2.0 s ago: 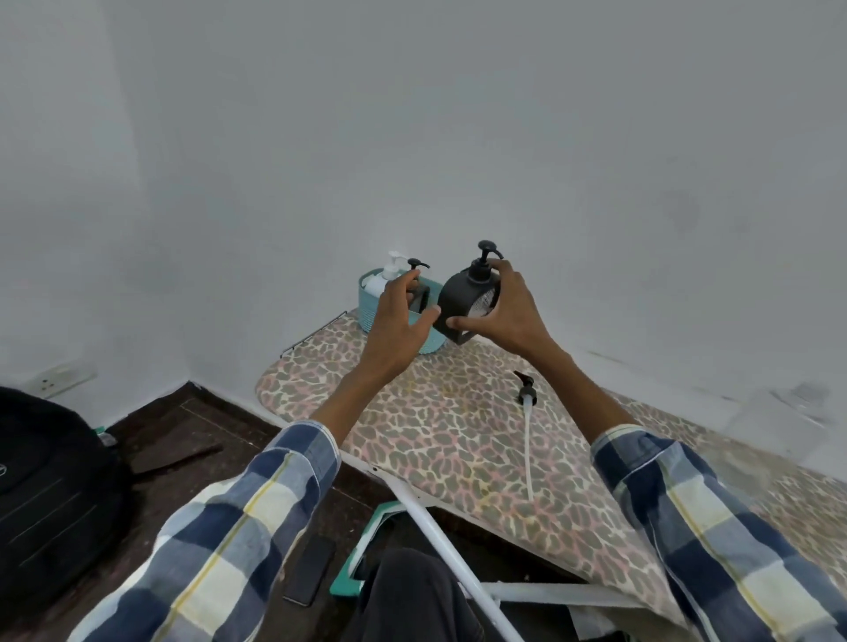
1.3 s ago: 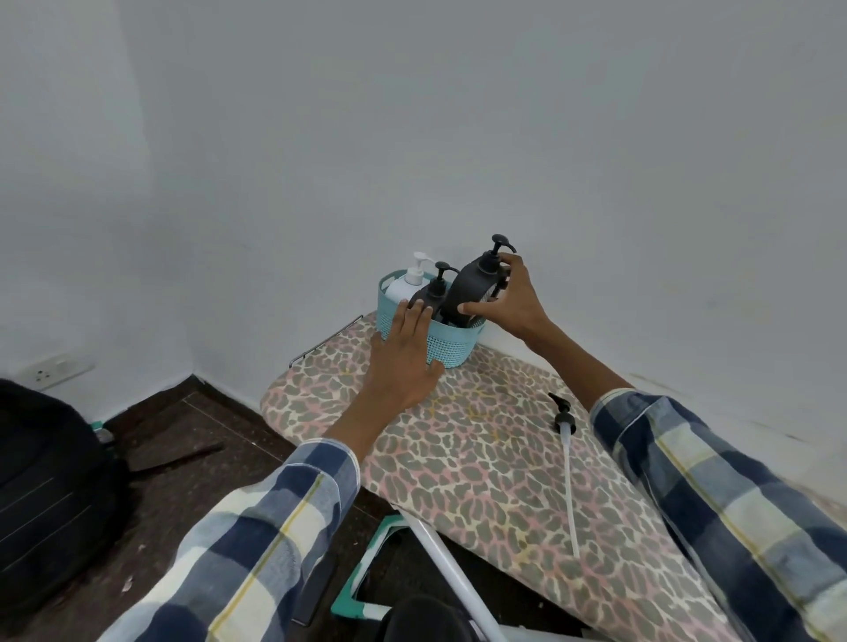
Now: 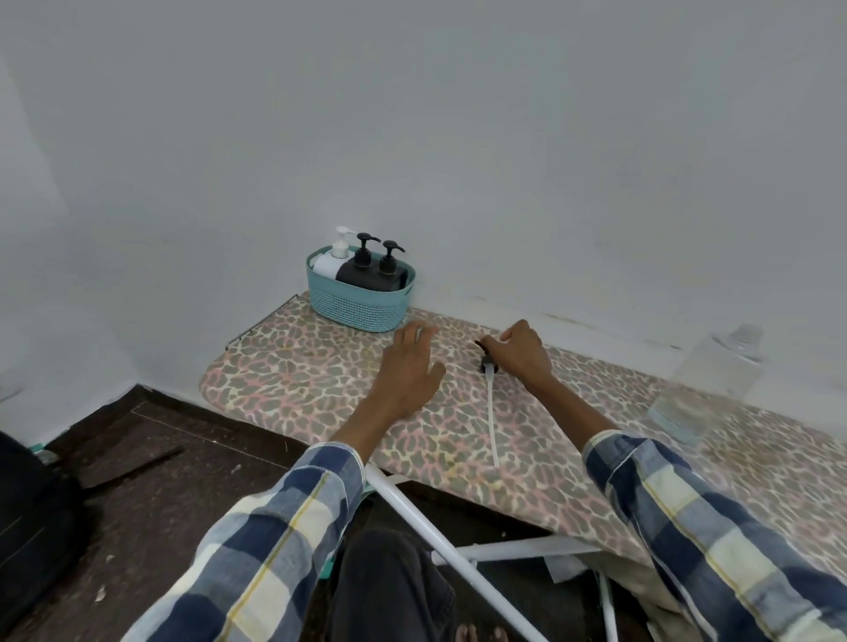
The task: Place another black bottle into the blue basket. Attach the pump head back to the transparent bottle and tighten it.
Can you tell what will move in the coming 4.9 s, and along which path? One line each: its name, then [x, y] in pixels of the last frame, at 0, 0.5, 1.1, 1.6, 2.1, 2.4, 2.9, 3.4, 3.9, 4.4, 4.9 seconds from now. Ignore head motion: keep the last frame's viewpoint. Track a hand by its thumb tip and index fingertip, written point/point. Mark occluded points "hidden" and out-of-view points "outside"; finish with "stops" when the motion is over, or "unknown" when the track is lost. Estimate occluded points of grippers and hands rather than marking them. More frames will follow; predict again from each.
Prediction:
black pump head with white tube: [488, 364] [494, 354] [733, 253] outside outside [795, 354] [756, 345] [738, 320] [665, 307] [657, 314] [643, 312]
transparent bottle: [707, 385] [707, 385] [707, 385] [707, 385] [659, 352] [565, 337] [556, 342] [561, 346] [619, 383] [603, 379] [593, 377]
left hand: [439, 364]/[432, 329] [446, 378]/[447, 367] [592, 366]/[591, 338] [809, 404]/[693, 319] [707, 375]/[670, 314] [581, 379]/[578, 316] [570, 382]/[570, 319] [575, 382]/[573, 321] [667, 374]/[619, 321] [664, 375]/[624, 317] [643, 367]/[607, 316]
right hand: [484, 340]/[505, 344] [487, 348]/[501, 368] [729, 234]/[698, 265] outside outside [795, 349]/[778, 353] [759, 340]/[746, 345] [742, 319]/[723, 321] [650, 309]/[648, 296] [649, 317]/[639, 309] [646, 312]/[622, 309]

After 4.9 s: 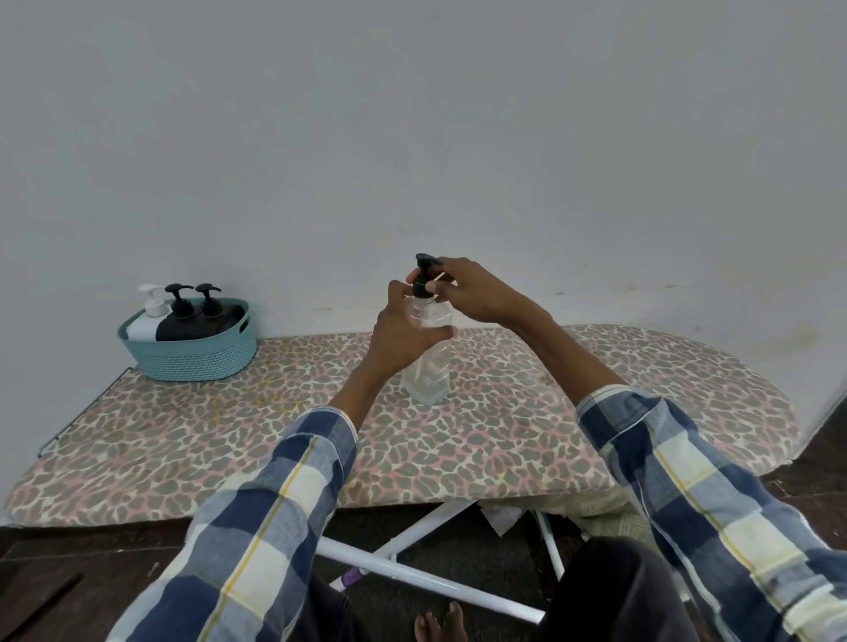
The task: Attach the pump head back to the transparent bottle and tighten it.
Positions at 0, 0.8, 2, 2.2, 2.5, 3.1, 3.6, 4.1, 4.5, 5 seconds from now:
black pump head with white tube: [423, 283] [424, 279] [423, 281] [425, 283] [423, 282] [425, 283] [427, 282] [424, 283] [449, 312] [452, 303]
transparent bottle: [426, 349] [426, 349] [426, 350] [428, 351] [426, 351] [428, 353] [428, 352] [428, 353] [453, 386] [455, 383]
left hand: [453, 328]/[414, 293] [454, 325]/[415, 294] [453, 323]/[415, 295] [455, 324]/[417, 293] [453, 324]/[414, 294] [455, 326]/[417, 295] [459, 330]/[418, 300] [455, 328]/[414, 299] [457, 398]/[475, 333] [478, 386]/[474, 338]
right hand: [434, 281]/[419, 284] [421, 289]/[421, 283] [416, 291]/[431, 281] [426, 292]/[420, 281] [415, 289]/[422, 274] [420, 291]/[424, 284] [417, 293]/[425, 284] [418, 293]/[418, 291] [411, 338]/[419, 339] [423, 311]/[436, 343]

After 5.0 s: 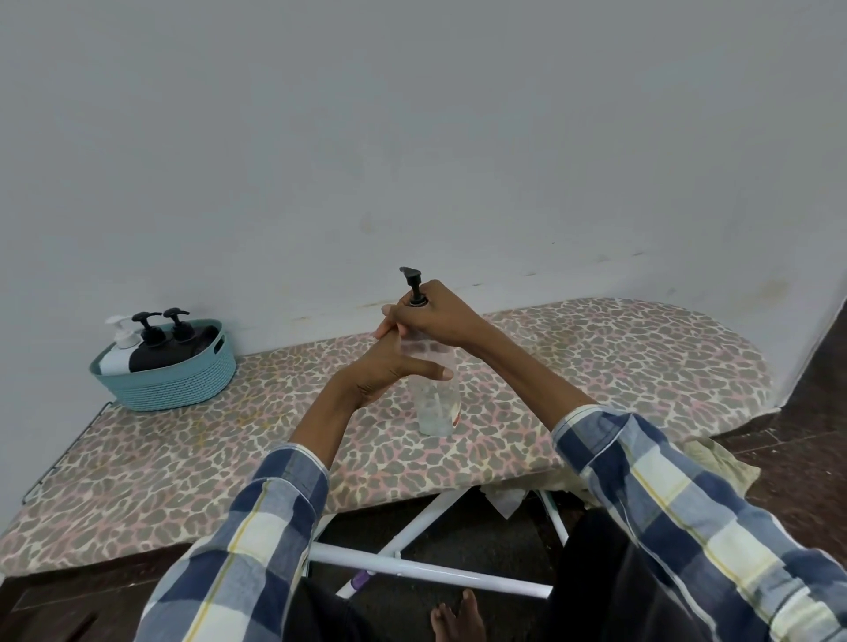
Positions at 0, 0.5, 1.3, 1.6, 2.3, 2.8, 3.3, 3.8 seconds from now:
black pump head with white tube: [417, 298] [422, 299] [435, 296] [458, 299] [451, 290] [532, 246] [588, 212] [579, 220]
transparent bottle: [431, 376] [437, 375] [446, 374] [457, 375] [459, 372] [531, 310] [585, 267] [577, 271]
left hand: [451, 377]/[444, 329] [465, 367]/[445, 328] [475, 367]/[460, 337] [501, 354]/[467, 314] [454, 393]/[431, 371] [515, 332]/[507, 305] [568, 289]/[564, 266] [566, 301]/[556, 268]
right hand: [387, 310]/[404, 339] [399, 313]/[393, 335] [411, 313]/[420, 337] [417, 316]/[443, 306] [441, 356]/[477, 330] [517, 307]/[550, 271] [580, 260]/[606, 239] [590, 278]/[597, 256]

